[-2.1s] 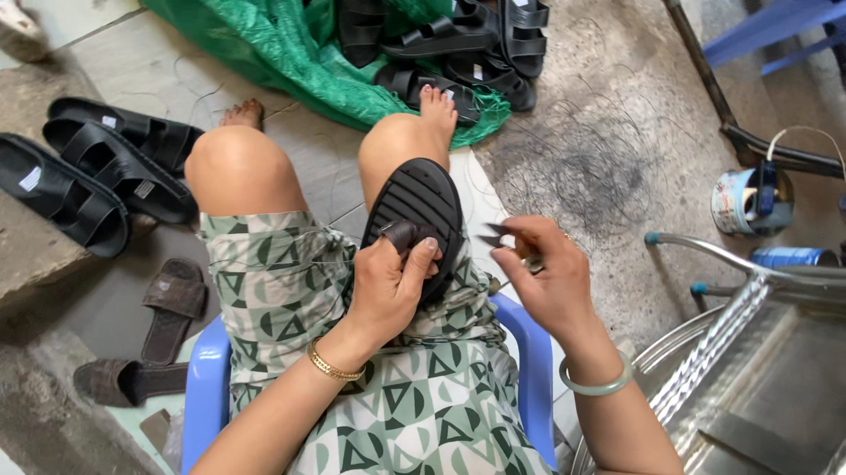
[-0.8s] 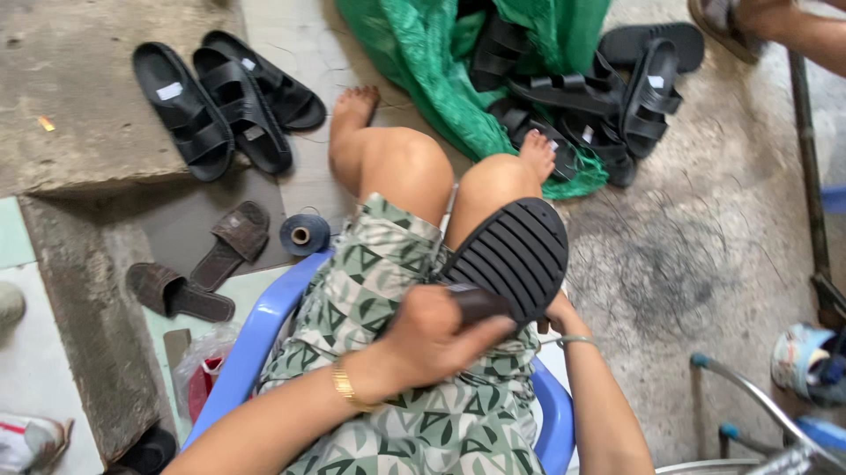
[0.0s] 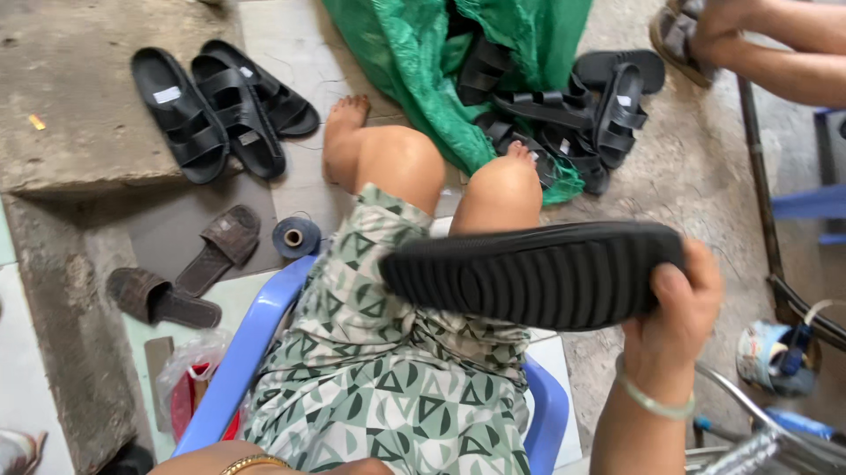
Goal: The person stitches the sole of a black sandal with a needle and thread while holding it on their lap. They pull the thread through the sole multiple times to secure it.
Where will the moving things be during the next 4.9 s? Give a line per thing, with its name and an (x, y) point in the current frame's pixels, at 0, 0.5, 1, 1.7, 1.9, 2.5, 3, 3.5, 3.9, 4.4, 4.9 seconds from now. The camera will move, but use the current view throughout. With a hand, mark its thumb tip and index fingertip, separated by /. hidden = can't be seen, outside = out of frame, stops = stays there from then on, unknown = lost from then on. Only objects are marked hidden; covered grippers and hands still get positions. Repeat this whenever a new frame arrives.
black sandal: (531, 274) (463, 222) (436, 204) (452, 215) (449, 212) (452, 209) (451, 208) (451, 214) (457, 208) (455, 209) (464, 208)
wooden-handled stitching awl: hidden hidden hidden (514, 314) (495, 312) (489, 309) (475, 302) (459, 311) (471, 309) stops
right hand: (653, 276)/(654, 251) (462, 338)/(487, 338) (433, 275)/(443, 235) (495, 308)/(492, 274) (488, 325)/(467, 304) (480, 323)/(455, 296) (467, 318)/(447, 298) (451, 317)/(455, 305) (417, 339)/(432, 307) (457, 318)/(465, 302) (467, 317)/(459, 283)

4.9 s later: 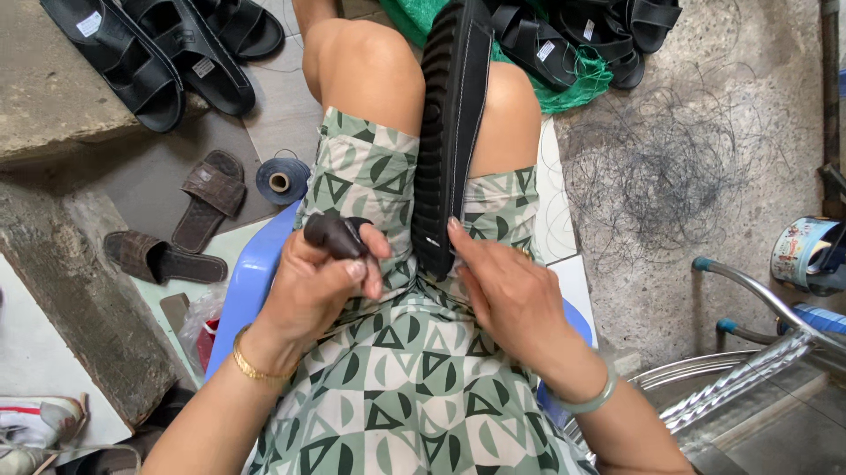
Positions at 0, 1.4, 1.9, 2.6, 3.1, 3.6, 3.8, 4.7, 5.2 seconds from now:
wooden-handled stitching awl: (463, 259) (551, 286) outside outside outside (673, 212) (542, 272) (504, 260) (493, 255)
left hand: (367, 273)/(361, 272) (112, 260)/(95, 253) (216, 285)/(170, 277) (285, 276)/(267, 231) (394, 297)/(350, 299) (413, 281)/(379, 291) (392, 285)/(366, 301) (442, 285)/(441, 187) (443, 276)/(445, 187)
right hand: (465, 270)/(450, 234) (537, 267)/(534, 275) outside outside outside (642, 209)/(645, 191) (528, 271)/(512, 243) (501, 275)/(465, 253) (487, 269)/(458, 253)

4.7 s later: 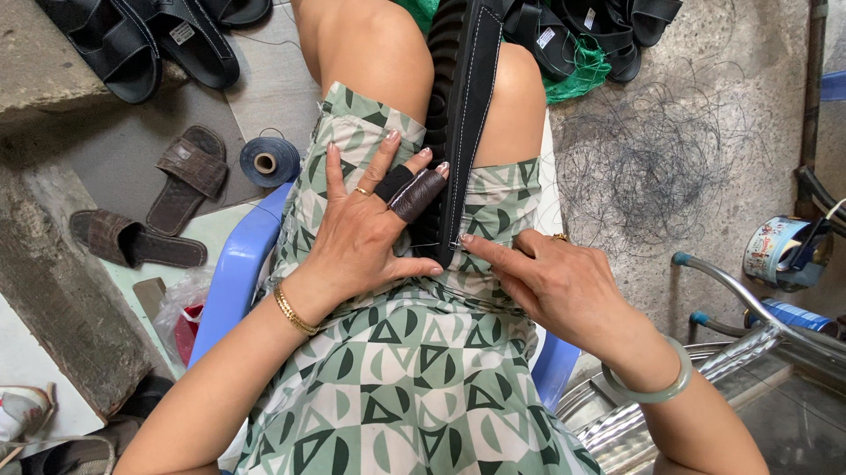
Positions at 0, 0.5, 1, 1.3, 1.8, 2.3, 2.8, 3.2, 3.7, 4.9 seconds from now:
wooden-handled stitching awl: (509, 251) (498, 244) (472, 252) (497, 268) (485, 258) (474, 250) (469, 249) (495, 254) (527, 261) (484, 269)
dark sewing thread: hidden hidden hidden hidden hidden (427, 251) (427, 240) (448, 243) (476, 247) (452, 245)
left hand: (442, 274)/(446, 170) (442, 265)/(450, 171) (447, 271)/(447, 171) (436, 346)/(449, 199) (396, 199)/(520, 203) (399, 265)/(386, 258) (418, 258)/(423, 212) (449, 262)/(419, 220) (458, 300)/(405, 304) (454, 271)/(424, 243)
right hand: (505, 266)/(469, 241) (490, 259)/(460, 241) (472, 257)/(468, 247) (482, 280)/(488, 255) (459, 266)/(465, 267) (468, 260)/(479, 250) (464, 255)/(456, 221) (569, 264)/(526, 224) (491, 273)/(498, 262) (464, 254)/(460, 246)

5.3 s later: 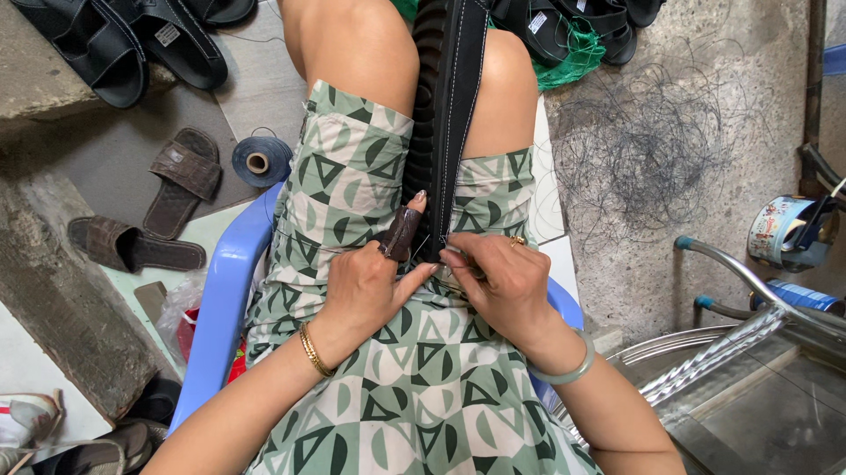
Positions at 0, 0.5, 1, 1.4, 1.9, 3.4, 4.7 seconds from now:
wooden-handled stitching awl: (476, 268) (475, 256) (551, 274) (618, 289) (516, 274) (501, 235) (474, 226)
dark sewing thread: (443, 243) (446, 244) (415, 250) (412, 249) (418, 213) hidden hidden
left hand: (436, 270)/(402, 260) (437, 270)/(404, 260) (362, 340)/(332, 329) (368, 284)/(404, 274) (402, 184)/(414, 174) (427, 266)/(411, 184) (445, 255)/(431, 158)
right hand: (451, 251)/(449, 242) (453, 260)/(456, 258) unknown

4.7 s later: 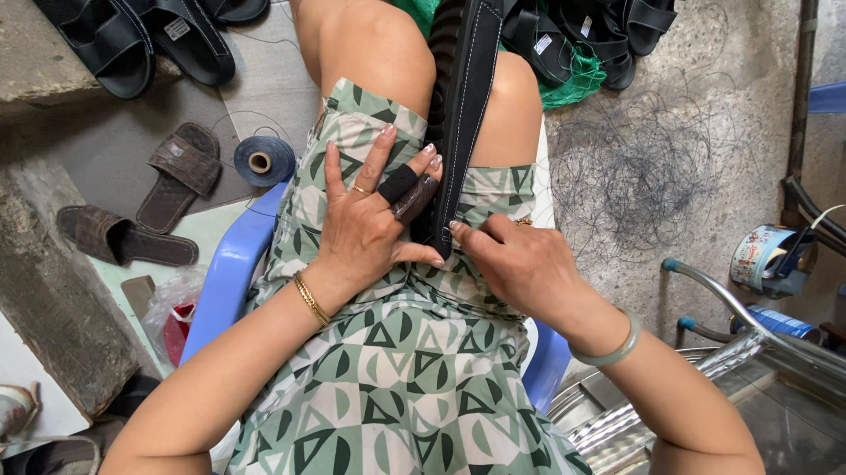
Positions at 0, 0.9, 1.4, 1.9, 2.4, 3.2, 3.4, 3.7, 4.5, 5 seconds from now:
black sandal: (457, 125) (451, 129) (456, 130) (454, 127) (452, 125) (459, 151) (439, 201) (444, 211) (436, 204) (436, 204)
wooden-handled stitching awl: (478, 239) (469, 250) (470, 253) (469, 253) (529, 318) (477, 322) (493, 348) (477, 363) (490, 313) (501, 296)
dark sewing thread: hidden hidden hidden (428, 244) (478, 307) (442, 296) hidden hidden hidden hidden
left hand: (451, 266)/(442, 169) (402, 282)/(373, 291) (391, 305)/(379, 307) (422, 257)/(425, 221) (450, 271)/(441, 223) (434, 300)/(389, 308) (429, 338)/(384, 346) (420, 353)/(372, 362) (377, 171)/(396, 163) (265, 44)/(272, 77)
right hand: (471, 245)/(461, 229) (471, 256)/(458, 225) (476, 258)/(462, 231) (467, 255)/(453, 229) (536, 310)/(528, 308) (442, 319)/(448, 315) (450, 353)/(449, 361) (446, 374)/(455, 373) (459, 317)/(477, 318) (477, 299)/(482, 295)

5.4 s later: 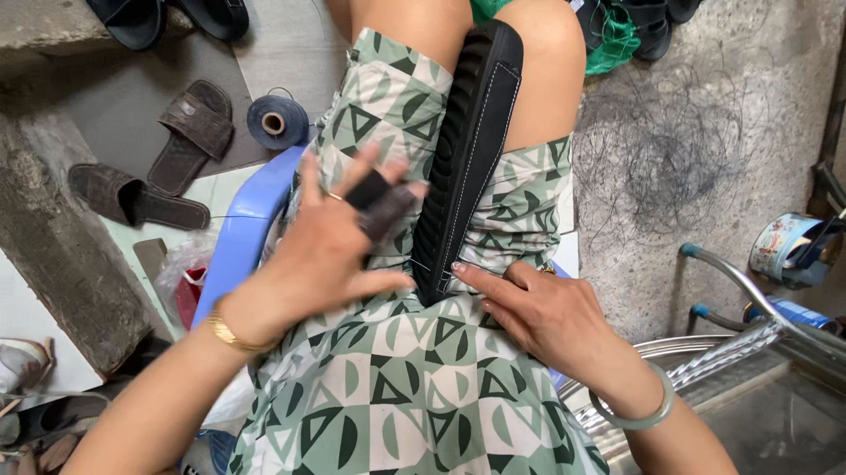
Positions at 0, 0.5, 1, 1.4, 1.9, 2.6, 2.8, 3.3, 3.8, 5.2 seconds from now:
wooden-handled stitching awl: (502, 281) (505, 283) (468, 276) (465, 280) (472, 277) (465, 278) (465, 281) (473, 282) (480, 283) (521, 271)
dark sewing thread: (420, 264) (420, 264) hidden hidden hidden (429, 269) (434, 270) (445, 273) (455, 275) hidden
left hand: (408, 276)/(416, 171) (430, 298)/(449, 186) (425, 299)/(448, 187) (425, 297)/(433, 204) (411, 343)/(413, 337) (439, 277)/(416, 279) (457, 297)/(412, 277) (452, 317)/(439, 281) (440, 306)/(428, 220) (280, 130)/(228, 90)
right hand: (491, 301)/(466, 267) (498, 303)/(468, 266) (468, 286)/(462, 263) (461, 294)/(463, 266) (466, 284)/(435, 255) (469, 281)/(457, 252) (468, 284)/(460, 260) (517, 332)/(511, 339) (481, 272)/(485, 275) (511, 291)/(488, 254)

